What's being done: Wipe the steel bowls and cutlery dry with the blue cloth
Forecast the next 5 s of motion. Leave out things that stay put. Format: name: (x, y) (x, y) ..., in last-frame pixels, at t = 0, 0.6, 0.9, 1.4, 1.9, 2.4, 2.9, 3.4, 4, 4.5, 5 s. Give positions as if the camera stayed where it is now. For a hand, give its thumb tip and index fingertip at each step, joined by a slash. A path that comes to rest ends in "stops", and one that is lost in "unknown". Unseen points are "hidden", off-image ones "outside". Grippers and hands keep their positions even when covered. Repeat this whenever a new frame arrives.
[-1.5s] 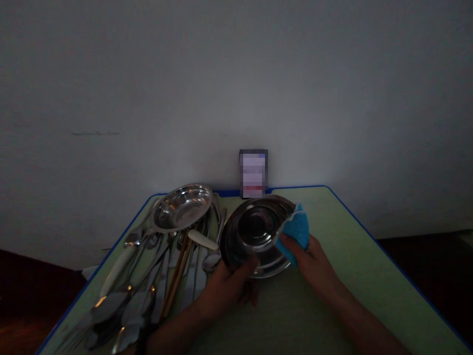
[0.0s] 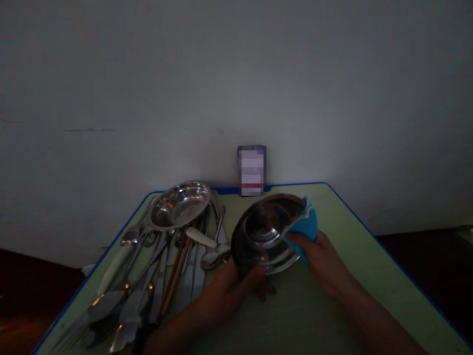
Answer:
steel bowl: (269, 234) (277, 239) (258, 265) (269, 246) (270, 249) (257, 238) (271, 242) (261, 231) (270, 258) (262, 239) (265, 242)
blue cloth: (304, 227) (310, 236) (286, 251) (298, 233) (301, 241) (300, 228) (305, 221) (294, 228) (304, 238) (300, 225) (297, 226)
left hand: (266, 268)/(268, 269) (255, 284)/(248, 233) (260, 285)/(261, 246) (245, 260)/(245, 230) (253, 267)/(249, 231) (246, 250)/(248, 239) (253, 260)/(238, 223) (255, 263)/(229, 223) (263, 276)/(253, 229) (252, 251)/(254, 240) (247, 250)/(249, 237)
right hand: (288, 232)/(284, 231) (311, 243)/(304, 217) (294, 267)/(281, 243) (294, 241)/(289, 212) (304, 248)/(292, 220) (284, 237)/(279, 237) (297, 235)/(295, 225) (289, 232)/(290, 240) (306, 250)/(296, 228) (293, 232)/(291, 228) (298, 240)/(292, 220)

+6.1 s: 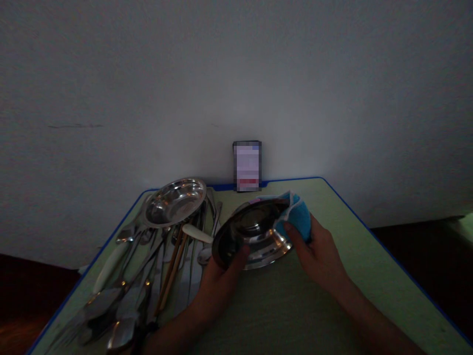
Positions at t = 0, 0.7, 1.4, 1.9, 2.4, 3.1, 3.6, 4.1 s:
steel bowl: (254, 233) (255, 233) (274, 233) (266, 225) (259, 222) (288, 224) (269, 234) (271, 236)
blue cloth: (296, 217) (291, 217) (302, 213) (299, 213) (290, 219) hidden hidden (295, 251)
left hand: (246, 245)/(245, 231) (244, 242)/(245, 232) (250, 264)/(252, 250) (239, 246)/(237, 241) (236, 242)/(233, 237) (239, 245)/(246, 230) (244, 261)/(254, 269) (248, 266)/(261, 269)
right hand: (288, 227)/(288, 227) (286, 225)/(282, 222) (305, 218)/(304, 203) (319, 215)/(297, 200) (295, 239)/(286, 224) unknown

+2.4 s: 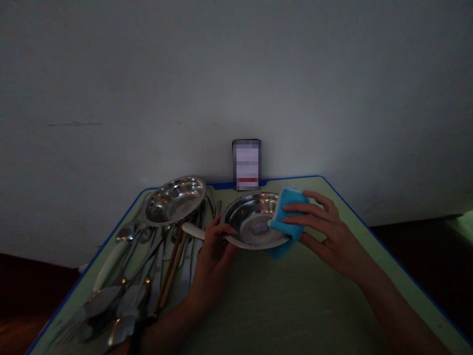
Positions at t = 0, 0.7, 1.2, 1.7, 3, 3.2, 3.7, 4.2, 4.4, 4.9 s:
steel bowl: (259, 220) (287, 221) (268, 231) (270, 233) (271, 233) (272, 239) (262, 242) (271, 231) (283, 237) (287, 261)
blue cloth: (290, 216) hidden hidden (294, 248) (295, 250) (291, 245) (284, 236) (298, 246) (312, 248) (337, 276)
left hand: (235, 239)/(233, 235) (239, 242)/(245, 227) (243, 258)/(253, 266) (248, 263)/(261, 266) (253, 264)/(264, 272) (254, 266)/(264, 277) (253, 260)/(264, 267) (256, 267)/(263, 277) (268, 291)/(280, 289) (257, 276)/(275, 283)

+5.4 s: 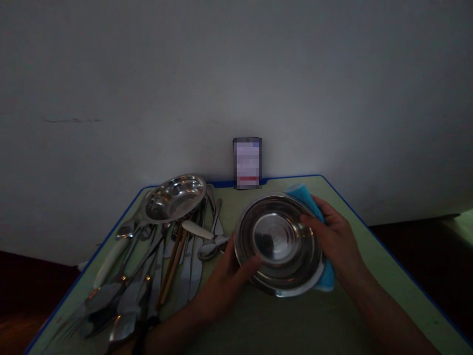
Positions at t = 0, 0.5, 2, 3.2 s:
steel bowl: (279, 244) (264, 234) (279, 229) hidden
blue cloth: (319, 237) (294, 282) (310, 270) (270, 215)
left hand: (254, 254)/(252, 228) (254, 254)/(252, 237) (262, 274)/(239, 224) (242, 241)/(251, 246)
right hand: (302, 213)/(301, 197) (284, 223)/(279, 209) (303, 210)/(295, 199) (277, 269)/(255, 244)

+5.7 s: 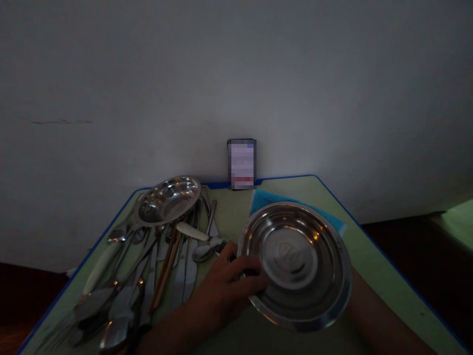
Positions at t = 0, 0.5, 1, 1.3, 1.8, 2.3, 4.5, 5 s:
steel bowl: (294, 264) (263, 216) (264, 216) (256, 223) (254, 237) (271, 231) (249, 226) (250, 230)
blue cloth: hidden (283, 256) (280, 237) (277, 230) (275, 231) (298, 246) (294, 275) (306, 204)
left hand: (256, 284)/(268, 286) (237, 252)/(247, 255) (246, 254)/(252, 264) (244, 254)/(244, 270) (248, 264)/(255, 271) (258, 280)/(261, 280) (238, 247)/(226, 226) (240, 247)/(227, 225)

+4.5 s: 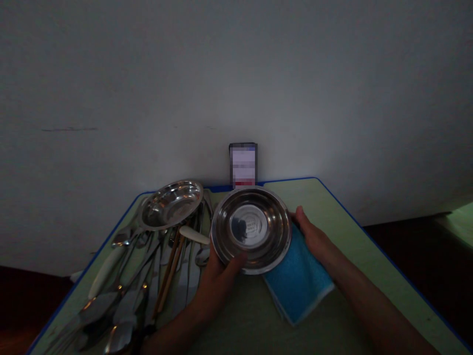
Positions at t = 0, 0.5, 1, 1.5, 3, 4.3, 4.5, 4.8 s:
steel bowl: (251, 229) (253, 233) (257, 237) (259, 239) (262, 240) (261, 244) stops
blue cloth: (298, 278) (308, 207) (270, 229) (271, 229) (270, 230) (278, 235) (274, 233) (279, 229)
left hand: (242, 250)/(229, 229) (243, 250)/(230, 228) (248, 253)/(231, 225) (251, 256)/(234, 224) (252, 257)/(235, 224) (250, 261)/(234, 224) (251, 263)/(239, 224) (252, 266)/(240, 225)
right hand: (295, 208)/(281, 212) (317, 205)/(318, 197) (280, 230)/(283, 205) (283, 226)/(287, 201) (283, 228)/(284, 199) (283, 230)/(282, 223) (273, 231)/(282, 212) (282, 224)/(277, 213)

